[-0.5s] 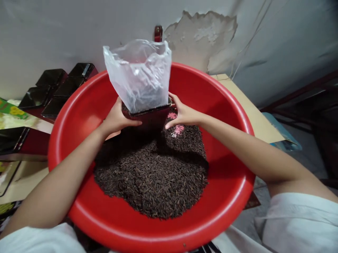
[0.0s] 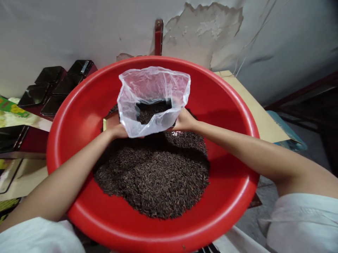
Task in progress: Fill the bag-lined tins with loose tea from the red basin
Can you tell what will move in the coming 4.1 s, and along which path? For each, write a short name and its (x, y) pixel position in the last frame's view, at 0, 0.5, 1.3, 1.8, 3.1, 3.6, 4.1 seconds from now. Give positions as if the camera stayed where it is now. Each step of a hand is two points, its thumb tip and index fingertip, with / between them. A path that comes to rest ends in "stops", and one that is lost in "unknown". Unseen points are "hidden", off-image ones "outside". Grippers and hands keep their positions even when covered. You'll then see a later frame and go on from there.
red square tea tin: (153, 118) (159, 115) (158, 118) (157, 115) (159, 123) (155, 122) (151, 121)
clear plastic liner bag: (153, 97) (165, 87) (165, 87) (161, 87) (162, 112) (157, 106) (152, 100)
right hand: (163, 129)/(163, 99) (164, 128)/(163, 105) (165, 126)/(165, 101) (163, 128)/(164, 102) (161, 134)/(156, 108) unknown

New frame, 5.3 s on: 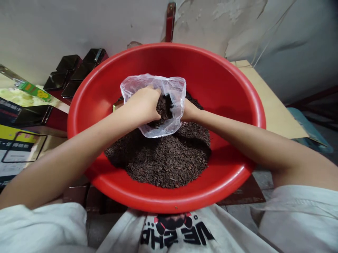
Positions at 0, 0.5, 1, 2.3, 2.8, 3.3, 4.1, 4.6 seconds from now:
red square tea tin: hidden hidden (158, 105) hidden (159, 114) (154, 110) (155, 109) hidden
clear plastic liner bag: hidden hidden (169, 70) hidden (170, 86) (157, 91) (158, 91) hidden
left hand: (163, 115)/(161, 100) (160, 109)/(161, 100) (167, 150)/(161, 126) (196, 133)/(194, 128) (172, 100)/(167, 91) (183, 165)/(177, 131) (173, 169)/(171, 157) (174, 101)/(171, 87)

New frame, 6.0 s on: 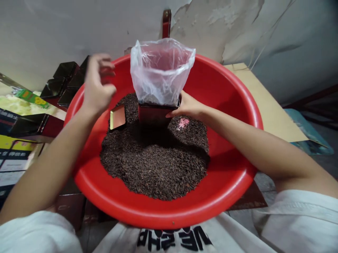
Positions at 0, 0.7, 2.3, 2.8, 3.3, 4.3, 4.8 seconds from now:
red square tea tin: (157, 112) (159, 109) hidden hidden (160, 120) (158, 121) (153, 116)
clear plastic liner bag: (161, 72) (153, 88) hidden hidden (168, 98) (167, 106) (160, 97)
left hand: (121, 87)/(117, 63) (157, 128)/(153, 98) unknown
right hand: (166, 117)/(167, 91) (142, 115)/(153, 90) unknown

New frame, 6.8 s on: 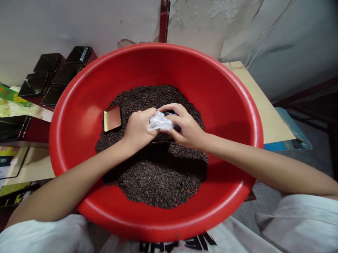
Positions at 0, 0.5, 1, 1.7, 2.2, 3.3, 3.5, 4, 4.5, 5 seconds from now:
red square tea tin: (162, 136) (162, 136) (162, 136) (162, 136) (162, 136) (162, 136) (162, 136) (162, 136) (157, 127) (157, 122)
clear plastic liner bag: (160, 122) (164, 122) (156, 125) (158, 119) (152, 116) (159, 112) (159, 112) (159, 112) (155, 118) (154, 110)
black tin lid with gold emblem: (112, 118) (112, 118) (112, 118) (112, 118) (112, 118) (115, 51) (147, 67) (153, 125) (142, 151) (146, 154)
left hand: (158, 123)/(153, 124) (162, 123)/(165, 116) (154, 117)/(155, 120) (158, 138)/(154, 116) (155, 128)/(157, 117) (127, 82)/(121, 80) (135, 85)/(138, 71) (147, 101)/(154, 102) (142, 146)/(143, 139) (144, 166)/(148, 157)
right hand: (160, 133)/(160, 126) (165, 113)/(162, 115) (155, 148)/(152, 114) (156, 152)/(154, 109) (159, 139)/(153, 109) (182, 83)/(187, 52) (166, 131)/(185, 41) (167, 142)/(153, 92) (156, 134)/(154, 116) (158, 126)/(156, 115)

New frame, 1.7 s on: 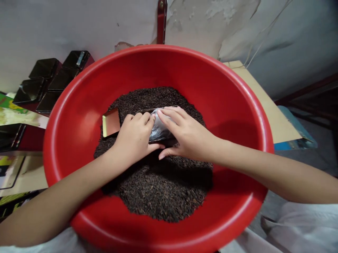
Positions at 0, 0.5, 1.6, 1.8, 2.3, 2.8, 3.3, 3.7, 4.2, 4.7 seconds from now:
red square tea tin: (161, 136) (161, 136) (161, 136) (161, 136) (161, 136) (158, 133) (158, 128) (160, 130) stops
clear plastic liner bag: (160, 125) (152, 122) (160, 117) (160, 117) (160, 117) (156, 123) (155, 114) (160, 113) stops
black tin lid with gold emblem: (111, 123) (111, 123) (111, 52) (147, 68) (154, 133) (143, 159) (148, 160) (159, 168) (152, 108) (165, 97)
left hand: (160, 143)/(155, 120) (157, 133)/(158, 121) (125, 86)/(118, 84) (134, 90)/(137, 74) (148, 106)/(154, 106) (143, 154)/(144, 146) (146, 174)/(150, 164) (151, 169)/(150, 172) (116, 85)/(137, 95) (135, 85)/(139, 102)
right hand: (158, 159)/(155, 114) (161, 144)/(153, 113) (185, 85)/(188, 53) (169, 139)/(190, 38) (171, 150)/(153, 97) (158, 140)/(154, 121) (160, 131)/(156, 120) (170, 104)/(167, 103) (156, 159)/(169, 80) (174, 128)/(167, 78)

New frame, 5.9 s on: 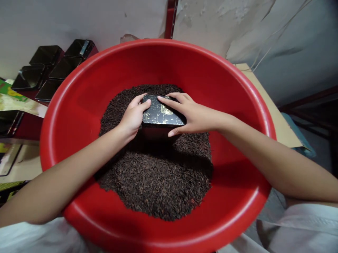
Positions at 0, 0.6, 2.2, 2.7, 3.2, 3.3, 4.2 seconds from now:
red square tea tin: (161, 129) (165, 134) (293, 131) (307, 111) (290, 89) (291, 86) (336, 81)
black tin lid with gold emblem: (161, 110) (167, 114) (309, 124) (324, 99) (310, 75) (311, 72) outside
left hand: (151, 100)/(151, 94) (170, 134)/(167, 93) (288, 131)/(317, 118) (313, 122)/(325, 108) (279, 133)/(272, 127) (284, 135)/(275, 129) (290, 112)/(285, 110)
right hand: (169, 136)/(158, 98) (162, 137)/(161, 92) (279, 125)/(327, 124) unknown

